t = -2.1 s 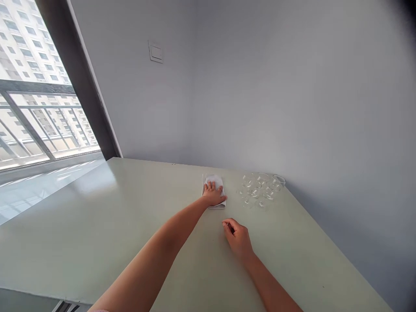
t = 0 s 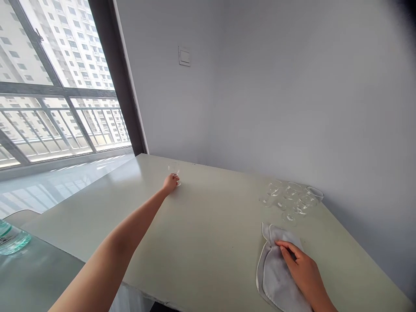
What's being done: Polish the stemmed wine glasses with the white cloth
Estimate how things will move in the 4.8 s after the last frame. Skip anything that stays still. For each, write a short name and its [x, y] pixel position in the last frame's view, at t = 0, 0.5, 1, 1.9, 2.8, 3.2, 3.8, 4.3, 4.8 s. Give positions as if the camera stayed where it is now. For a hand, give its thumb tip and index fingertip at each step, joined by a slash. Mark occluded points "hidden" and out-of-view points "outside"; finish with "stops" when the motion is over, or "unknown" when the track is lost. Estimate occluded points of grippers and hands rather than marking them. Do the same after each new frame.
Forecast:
stemmed wine glass: [271, 194] [271, 194] [272, 196] [185, 193] [158, 181] stops
stemmed wine glass: hidden hidden hidden [295, 212] [293, 213] [274, 207] [200, 213] [155, 192] [155, 191]
stemmed wine glass: hidden hidden hidden [288, 198] [288, 198] [288, 198] [288, 198] [288, 198] [264, 202]
left hand: [178, 179]/[179, 178] [169, 181]/[168, 176] [173, 193]/[173, 188] [188, 195]/[189, 193] [162, 185]/[162, 184] [162, 188]/[162, 184] [203, 218]/[205, 215] [160, 195]/[160, 193] [160, 196]/[159, 194]
right hand: [282, 247]/[277, 244] [285, 246]/[279, 241] [263, 198]/[266, 193] [206, 205]/[205, 196] [286, 215]/[289, 214] [260, 206]/[259, 205] [200, 221]/[198, 207] [255, 206]/[256, 203] unknown

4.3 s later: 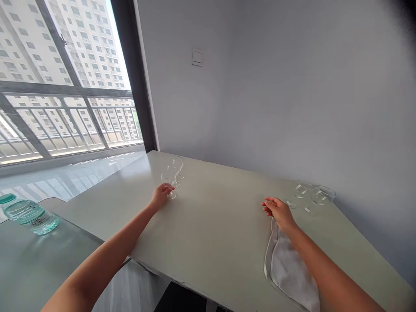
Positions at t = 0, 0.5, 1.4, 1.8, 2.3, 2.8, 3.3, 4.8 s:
white cloth: [289, 267] [289, 267] [289, 267] [289, 267] [289, 267] [289, 267] [289, 267] [258, 254]
stemmed wine glass: [299, 194] [276, 196] [225, 200] [182, 208] [159, 193] stops
stemmed wine glass: [320, 198] [320, 198] [320, 198] [320, 198] [320, 198] [282, 196] [244, 194] [153, 201]
left hand: [173, 187]/[172, 186] [173, 188]/[172, 187] [193, 205]/[194, 201] [192, 204]/[192, 206] [167, 196]/[166, 197] [153, 202]/[151, 196] [197, 212]/[200, 208] [161, 231]/[162, 225]

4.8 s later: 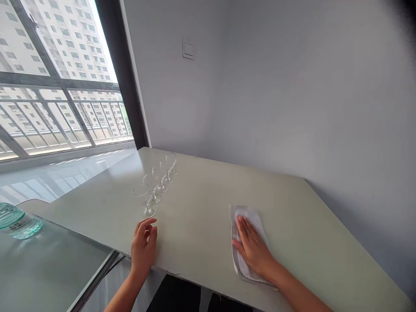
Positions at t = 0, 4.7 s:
white cloth: [249, 243] [262, 231]
left hand: [155, 228]/[156, 222] [204, 311]/[203, 309]
right hand: [235, 241]/[236, 221] [252, 228]/[250, 214]

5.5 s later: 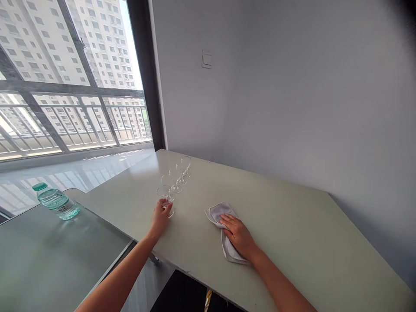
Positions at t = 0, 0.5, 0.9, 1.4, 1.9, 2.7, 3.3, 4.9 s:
white cloth: [228, 231] [254, 223] [253, 212] [222, 218] [231, 221] [232, 220] [228, 226] [237, 214]
stemmed wine glass: [165, 199] [218, 192] [226, 197] [224, 204] [228, 208] [229, 204] [223, 209] [244, 198]
left hand: [173, 203]/[170, 202] [218, 199]/[215, 195] [224, 201]/[221, 196] [221, 205]/[224, 199] [229, 215]/[229, 202] [225, 208]/[225, 201] [223, 208]/[218, 212] [232, 209]/[236, 204]
right hand: [224, 228]/[218, 220] [262, 214]/[242, 216] [261, 205]/[253, 200] [224, 213]/[224, 215] [233, 216]/[232, 218] [236, 215]/[233, 215] [232, 224]/[230, 225] [236, 203]/[229, 202]

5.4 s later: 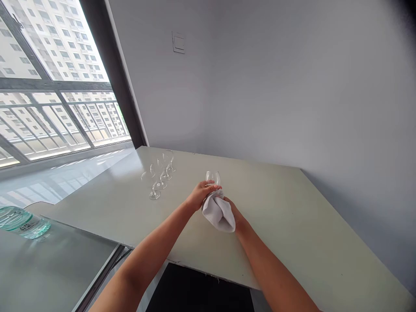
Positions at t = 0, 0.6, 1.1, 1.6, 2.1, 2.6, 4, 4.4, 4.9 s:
white cloth: [216, 201] [210, 202] [217, 204] [211, 209] [212, 206] [213, 205] hidden [235, 205] [218, 203]
stemmed wine glass: [150, 184] [150, 184] [150, 184] [150, 184] [150, 184] [150, 184] [154, 186] [195, 184] [213, 189]
stemmed wine glass: [212, 182] [209, 181] [192, 175] [201, 175] [266, 173] [275, 170] stops
left hand: [217, 185]/[217, 183] [212, 180]/[214, 185] [198, 175]/[196, 173] [209, 182]/[206, 174] [222, 201]/[223, 192] [220, 198]/[222, 191] [160, 189]/[159, 188] [194, 191]/[195, 191] [209, 192]/[208, 193]

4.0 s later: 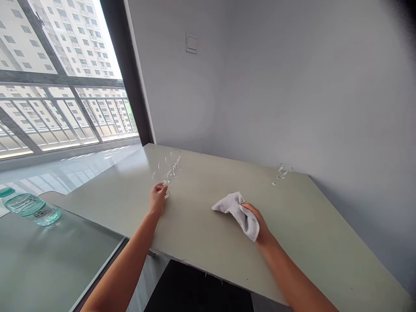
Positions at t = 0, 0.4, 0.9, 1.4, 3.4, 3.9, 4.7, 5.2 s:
white cloth: hidden [242, 208] [225, 204] [233, 210] hidden [233, 212] [221, 208] [218, 222]
stemmed wine glass: [161, 183] [201, 184] [219, 190] [225, 196] [236, 182] [224, 186] [213, 184] [207, 172]
left hand: [167, 186]/[165, 185] [200, 190]/[201, 191] [214, 193]/[214, 194] [223, 202]/[222, 195] [227, 201]/[229, 199] [228, 187]/[229, 184] [213, 174]/[219, 180] [210, 167]/[204, 164]

